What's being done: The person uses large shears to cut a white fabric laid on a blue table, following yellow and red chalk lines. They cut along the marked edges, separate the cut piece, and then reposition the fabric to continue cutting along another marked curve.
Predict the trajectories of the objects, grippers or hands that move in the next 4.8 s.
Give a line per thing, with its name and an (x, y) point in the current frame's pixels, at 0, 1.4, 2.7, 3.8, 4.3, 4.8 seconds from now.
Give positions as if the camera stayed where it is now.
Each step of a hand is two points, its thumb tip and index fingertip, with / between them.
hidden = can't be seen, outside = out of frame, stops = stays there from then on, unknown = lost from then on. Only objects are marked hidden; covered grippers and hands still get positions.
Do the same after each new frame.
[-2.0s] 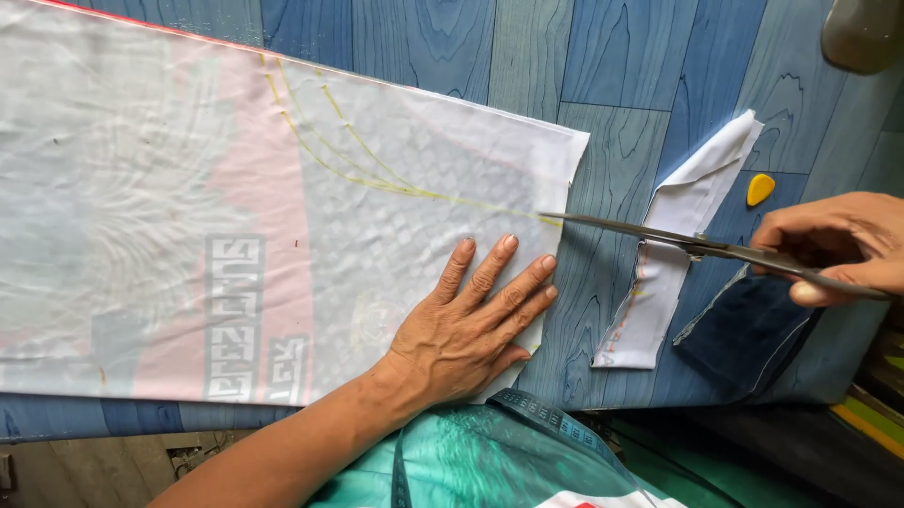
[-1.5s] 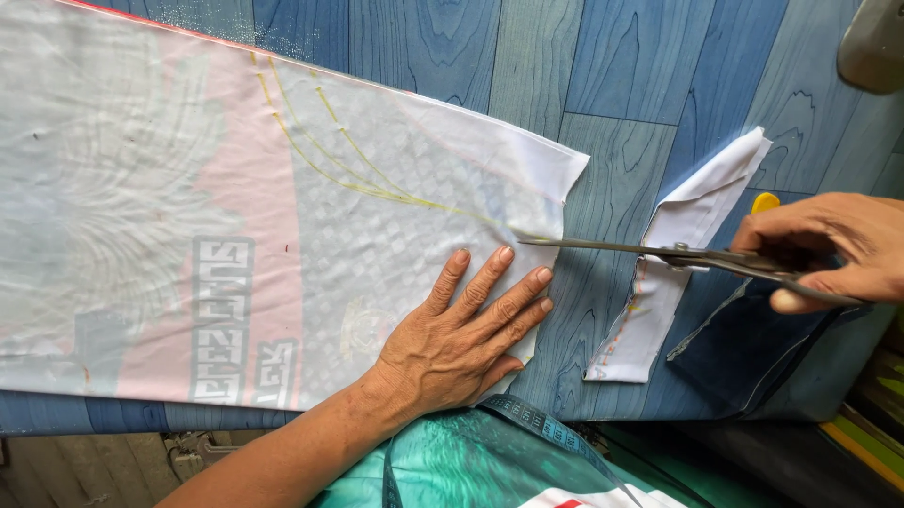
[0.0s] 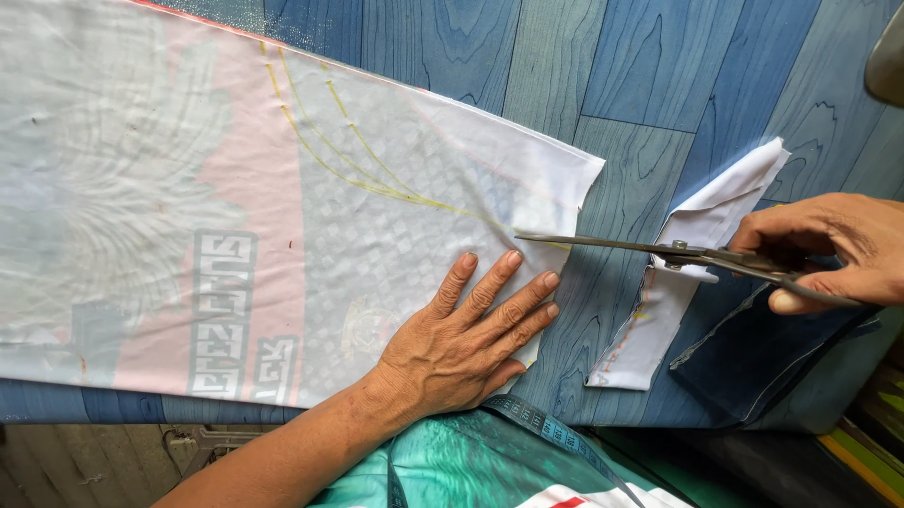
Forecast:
large metal tailor's shears: (692, 255) (668, 261) (634, 266) (565, 247) (525, 246) (493, 241)
large white printed fabric panel: (261, 226) (271, 224) (255, 223) (230, 221) (211, 215) (170, 210)
left hand: (521, 367)/(557, 308) (523, 366)/(560, 306) (525, 366)/(562, 305) (522, 370)/(560, 306) (524, 372)/(561, 310) (514, 397)/(550, 335)
right hand: (760, 304)/(742, 291) (738, 314)/(731, 293) (693, 323)/(710, 307) (617, 309)/(638, 298) (575, 307)/(602, 296) (535, 308)/(554, 297)

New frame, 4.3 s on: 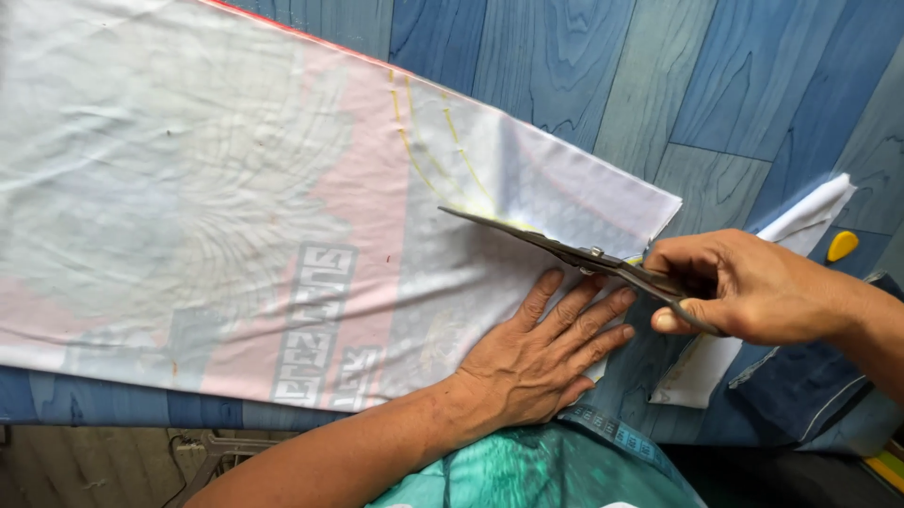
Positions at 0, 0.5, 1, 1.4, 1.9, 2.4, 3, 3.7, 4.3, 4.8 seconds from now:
large metal tailor's shears: (596, 262) (565, 261) (553, 281) (522, 271) (492, 269) (449, 255) (420, 240) (401, 210) (370, 197) (326, 209)
large white printed fabric panel: (297, 226) (265, 220) (206, 258) (206, 234) (200, 221) (181, 215) (155, 198) (115, 152) (84, 147) (21, 154)
left hand: (594, 385)/(635, 325) (590, 409)/(631, 350) (359, 228)/(363, 78) (363, 221)/(365, 77) (368, 218)/(365, 74) (365, 218)/(360, 62) (358, 217)/(354, 61) (350, 219)/(349, 63) (336, 223)/(335, 57) (320, 223)/(305, 50)
right hand: (649, 323)/(676, 313) (612, 323)/(628, 313) (592, 356)/(615, 350) (547, 357)/(569, 349) (500, 363)/(529, 356) (447, 360)/(476, 360) (426, 342)/(446, 345) (400, 319)/(423, 329) (383, 304)/(403, 313) (351, 272)/(380, 305)

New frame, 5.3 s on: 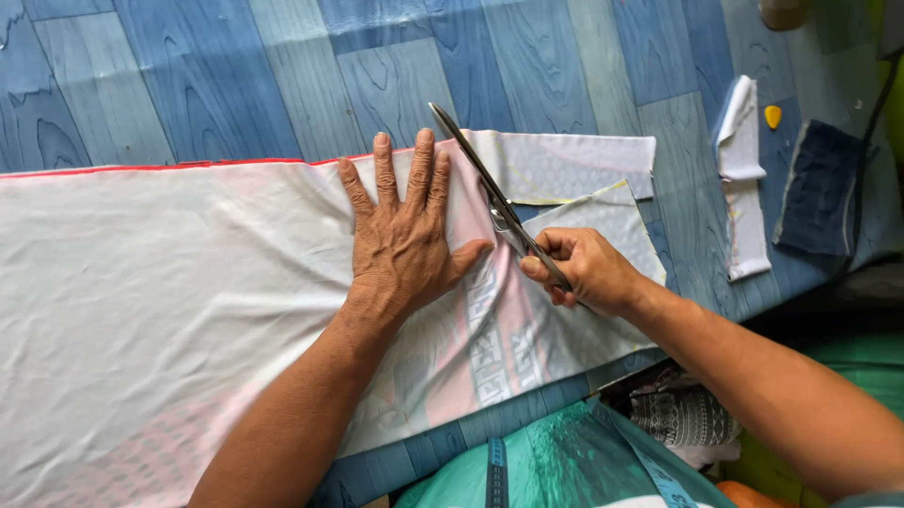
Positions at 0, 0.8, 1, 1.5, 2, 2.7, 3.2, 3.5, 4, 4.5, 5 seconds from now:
large metal tailor's shears: (506, 214) outside outside stops
large white printed fabric panel: (318, 303) (309, 322) (315, 333) (375, 320) (460, 309) (392, 293) (440, 341) (483, 335) (553, 399) (497, 303) (537, 337)
curved white fabric offcut with yellow chalk lines: (565, 167) (565, 167) (565, 167) (626, 126) (606, 117) stops
narrow white fabric scrap strip: (740, 176) (740, 176) (740, 176) (736, 192) (733, 206) (753, 258) stops
left hand: (490, 245)/(440, 150) (480, 243)/(438, 150) (474, 238)/(441, 157) (528, 237)/(537, 202) (616, 201)/(634, 187) (608, 176)/(612, 184) unknown
right hand: (519, 267)/(543, 273) (605, 60)/(617, 16) (575, 158)/(589, 110) (662, 150)/(669, 148) (705, 208)/(734, 166) (723, 302)/(729, 294) (709, 296)/(706, 296) (719, 307)/(713, 293) (685, 401)/(695, 387) (682, 463)/(685, 459) (684, 466)/(687, 455)

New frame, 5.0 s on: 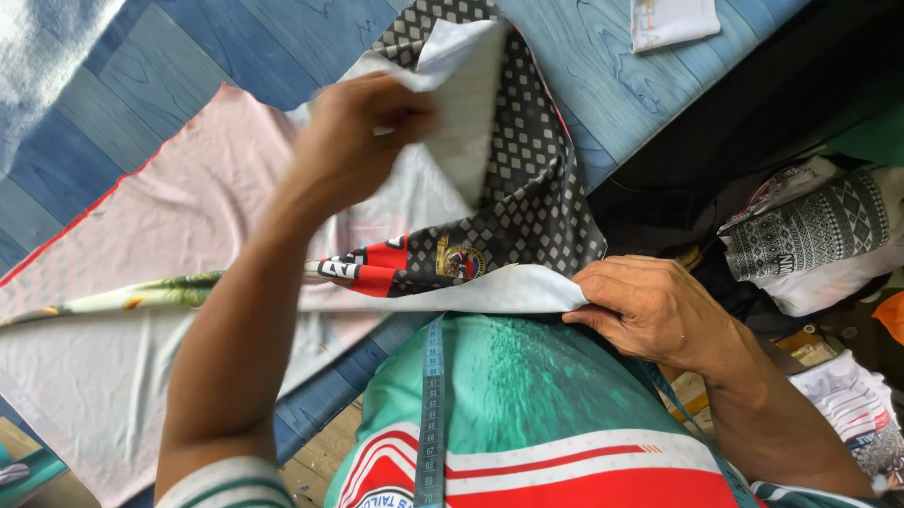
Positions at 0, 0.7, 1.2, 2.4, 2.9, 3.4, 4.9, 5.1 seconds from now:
large metal tailor's shears: outside outside outside outside hidden hidden (587, 316) (585, 322)
large white printed fabric panel: (325, 247) (351, 246) (360, 211) (309, 175) (288, 203) (273, 224) (358, 235) (365, 223)
left hand: (421, 122)/(431, 120) (466, 78)/(436, 82) (445, 44)/(445, 19) (499, 125)/(504, 95) (502, 139)/(505, 92) (482, 145)/(493, 109) (505, 198)/(522, 112) (506, 199)/(524, 113)
right hand: (563, 315)/(575, 301) (569, 147)/(576, 128) (552, 184)/(550, 165) (553, 177)/(555, 159) unknown

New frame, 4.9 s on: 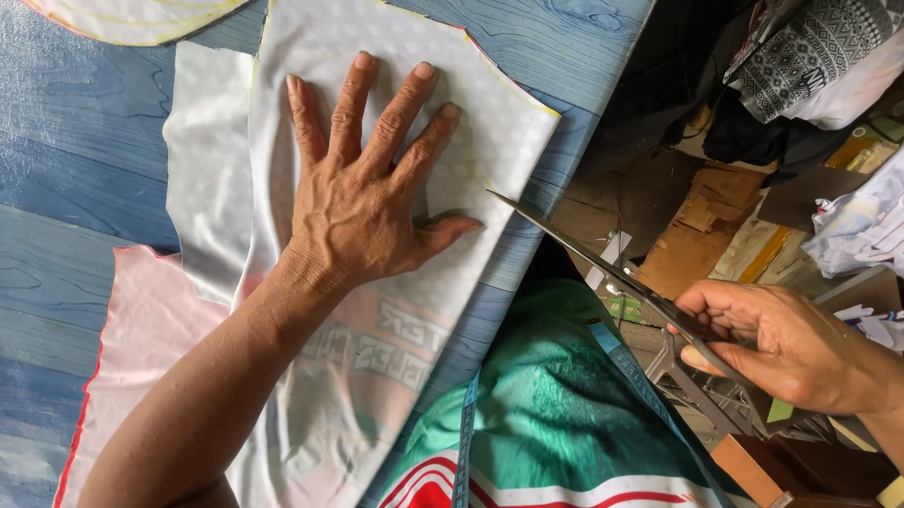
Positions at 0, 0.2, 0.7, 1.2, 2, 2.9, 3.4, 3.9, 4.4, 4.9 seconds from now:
large metal tailor's shears: (629, 282) (629, 287) (626, 290) (611, 282) (626, 278) (625, 280) (624, 276) (614, 273) (611, 279) (595, 289)
large white printed fabric panel: (339, 360) (339, 344) (340, 327) (327, 329) (319, 362) (312, 349) (311, 351) (310, 333) (306, 318) (304, 313)
left hand: (481, 225)/(452, 110) (483, 226)/(454, 110) (486, 221)/(455, 107) (485, 221)/(460, 107) (478, 230)/(464, 109) (460, 201)/(434, 64) (460, 204)/(433, 64) (461, 202)/(435, 63) (459, 197)/(440, 63) (461, 197)/(442, 68)
right hand: (690, 352)/(675, 344) (681, 356)/(673, 345) (682, 363)/(690, 364) (661, 360)/(684, 359) (667, 348)/(689, 349) (665, 351)/(695, 350) (666, 347)/(695, 347) (658, 348)/(678, 341) (658, 361)/(674, 353) (633, 368)/(658, 367)

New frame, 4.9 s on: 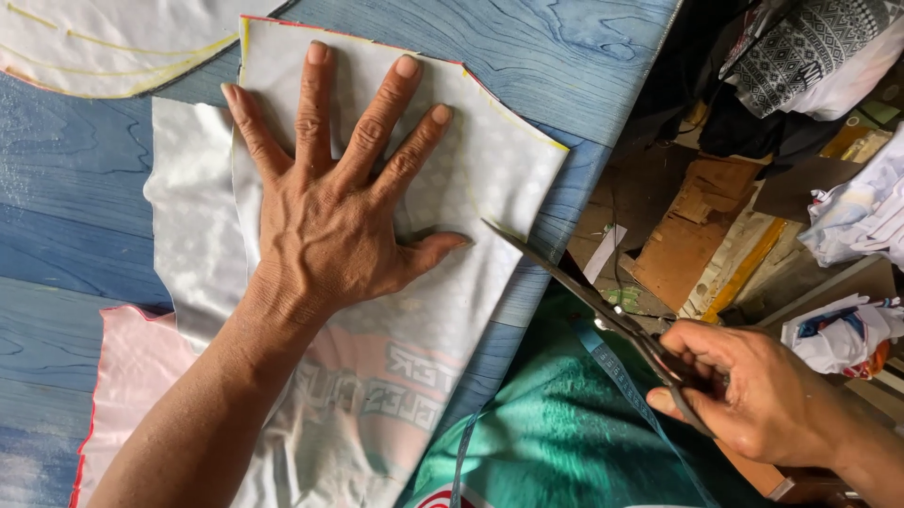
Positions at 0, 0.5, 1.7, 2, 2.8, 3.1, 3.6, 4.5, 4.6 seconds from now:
large metal tailor's shears: (610, 315) (600, 310) (568, 286) (559, 295) (545, 285) (541, 286) (528, 271) (513, 256) (509, 254)
large white printed fabric panel: (318, 381) (318, 384) (347, 402) (374, 405) (374, 401) (377, 405) (363, 412) (307, 403) (305, 403)
left hand: (475, 243)/(450, 109) (475, 241)/(442, 109) (484, 248)/(424, 126) (441, 235)/(417, 138) (441, 239)/(407, 142) (442, 236)/(393, 143) (441, 232)/(385, 157) (439, 237)/(388, 167) (440, 236)/(387, 167)
right hand: (652, 394)/(678, 393) (632, 388)/(669, 392) (593, 371)/(623, 366) (582, 378)/(616, 371) (571, 368)/(600, 365) (564, 371)/(595, 369) (551, 361)/(570, 359) (531, 348)/(545, 344) (529, 345)/(543, 341)

